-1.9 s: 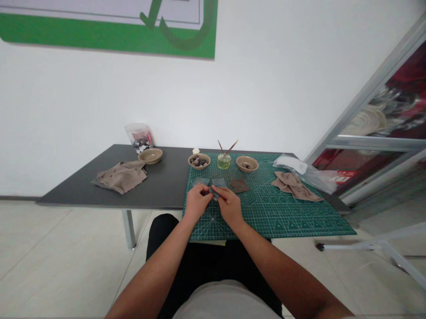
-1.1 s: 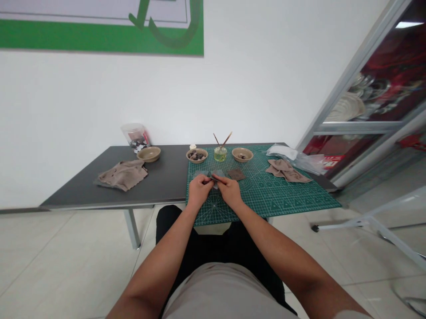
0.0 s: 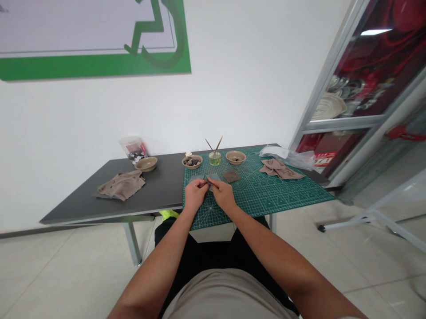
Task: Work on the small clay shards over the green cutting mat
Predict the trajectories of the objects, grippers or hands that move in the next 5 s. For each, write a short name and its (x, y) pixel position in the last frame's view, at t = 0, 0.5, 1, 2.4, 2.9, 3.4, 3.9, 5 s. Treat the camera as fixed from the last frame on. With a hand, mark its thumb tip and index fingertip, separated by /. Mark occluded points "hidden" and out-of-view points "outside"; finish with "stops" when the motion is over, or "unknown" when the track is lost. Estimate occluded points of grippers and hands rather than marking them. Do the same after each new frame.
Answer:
small grey-backed sandpaper piece: (210, 184) (209, 184) (211, 185) (210, 186) (212, 186) (211, 184) (219, 179) (209, 183)
left hand: (207, 184)/(208, 186) (208, 183)/(208, 185) (209, 182)/(208, 182) (208, 185)/(208, 185) (209, 183)/(208, 183) (207, 181)/(204, 179) (208, 182)/(207, 176) (207, 183)/(205, 184)
right hand: (213, 186)/(205, 179) (211, 185)/(204, 178) (213, 183)/(208, 178) (212, 187)/(205, 179) (215, 185)/(209, 178) (215, 184)/(209, 176) (220, 178)/(222, 173) (211, 185)/(203, 178)

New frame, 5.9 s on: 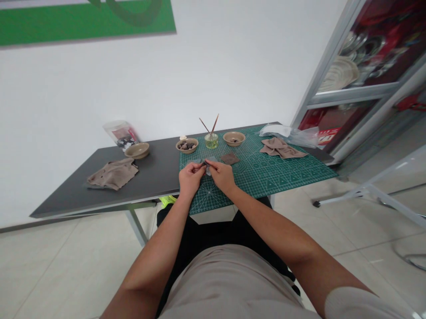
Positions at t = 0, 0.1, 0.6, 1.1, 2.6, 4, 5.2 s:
small grey-backed sandpaper piece: (208, 168) (209, 168) (206, 168) (204, 166) (206, 168) (214, 164) (217, 165)
left hand: (205, 167)/(203, 168) (205, 168)/(203, 169) (203, 167)/(203, 169) (203, 169)/(203, 173) (204, 168)/(204, 170) (202, 164)/(200, 159) (205, 166)/(202, 162)
right hand: (211, 166)/(203, 160) (210, 167)/(202, 160) (208, 169)/(200, 161) (207, 171)/(199, 164) (210, 168)/(201, 161) (215, 161)/(212, 160) (215, 163)/(221, 162)

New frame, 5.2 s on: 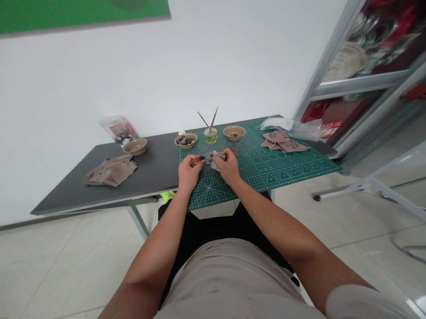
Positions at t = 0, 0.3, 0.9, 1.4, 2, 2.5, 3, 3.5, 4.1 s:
small grey-backed sandpaper piece: (216, 160) (216, 160) (226, 151) (228, 152) (214, 157) (212, 163) stops
left hand: (204, 161)/(201, 157) (203, 161)/(201, 159) (202, 160)/(198, 158) (202, 161)/(198, 159) (202, 161)/(200, 157) (204, 162)/(204, 157) (203, 164)/(207, 164) stops
right hand: (214, 158)/(220, 157) (215, 157)/(219, 158) (227, 152)/(230, 150) (233, 146)/(236, 148) (209, 154)/(210, 149) (208, 158)/(212, 154) (207, 160)/(207, 159) (207, 161)/(208, 162) (207, 160)/(208, 163)

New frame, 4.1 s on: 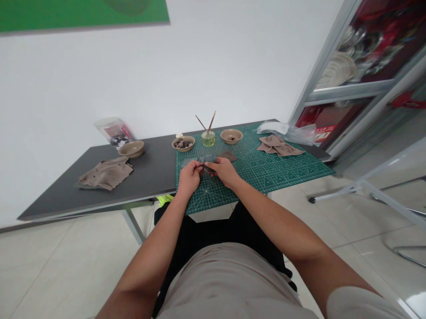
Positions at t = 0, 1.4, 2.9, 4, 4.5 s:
small grey-backed sandpaper piece: (208, 168) (213, 167) (232, 170) hidden (220, 174)
left hand: (200, 168)/(204, 169) (202, 166)/(202, 160) (200, 170)/(192, 161) (188, 166)/(187, 161) (195, 166)/(195, 162)
right hand: (205, 163)/(206, 166) (208, 160)/(209, 161) (239, 167)/(231, 164) (196, 166)/(197, 160) (214, 162)/(213, 158)

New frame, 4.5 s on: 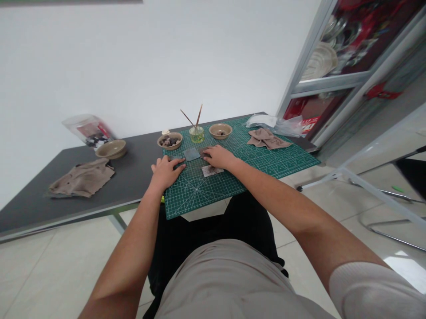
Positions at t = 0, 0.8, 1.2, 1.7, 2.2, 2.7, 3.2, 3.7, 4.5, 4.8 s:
small dark clay shard: hidden hidden (169, 160) (186, 162) (204, 164) (207, 160) (203, 169) (200, 170) (201, 165) (201, 166)
small grey-backed sandpaper piece: (212, 170) (212, 170) (205, 168) (203, 170) (201, 172) (203, 172) (199, 173) stops
left hand: (184, 164)/(184, 160) (183, 164)/(186, 160) (173, 162)/(173, 154) (187, 165)/(185, 161) (194, 164)/(194, 159) (201, 175)/(205, 171) (200, 175)/(201, 172) stops
right hand: (203, 159)/(203, 154) (196, 159)/(192, 156) (199, 172)/(199, 164) (189, 169)/(188, 158) (206, 162)/(208, 160) (209, 160)/(208, 157) (206, 171)/(203, 171) (202, 173)/(201, 173) (202, 167)/(200, 163) (202, 168)/(200, 166)

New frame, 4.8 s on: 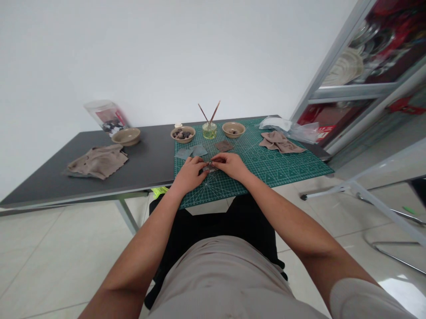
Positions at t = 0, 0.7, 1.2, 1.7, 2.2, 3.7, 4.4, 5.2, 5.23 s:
right hand: (213, 164)/(210, 162) (212, 167)/(212, 167) (208, 170)/(207, 172) (207, 172)/(205, 172) (207, 171)/(204, 172) (219, 167)/(218, 167) (220, 169)/(217, 170) (218, 164)/(216, 165) (218, 165)/(216, 165)

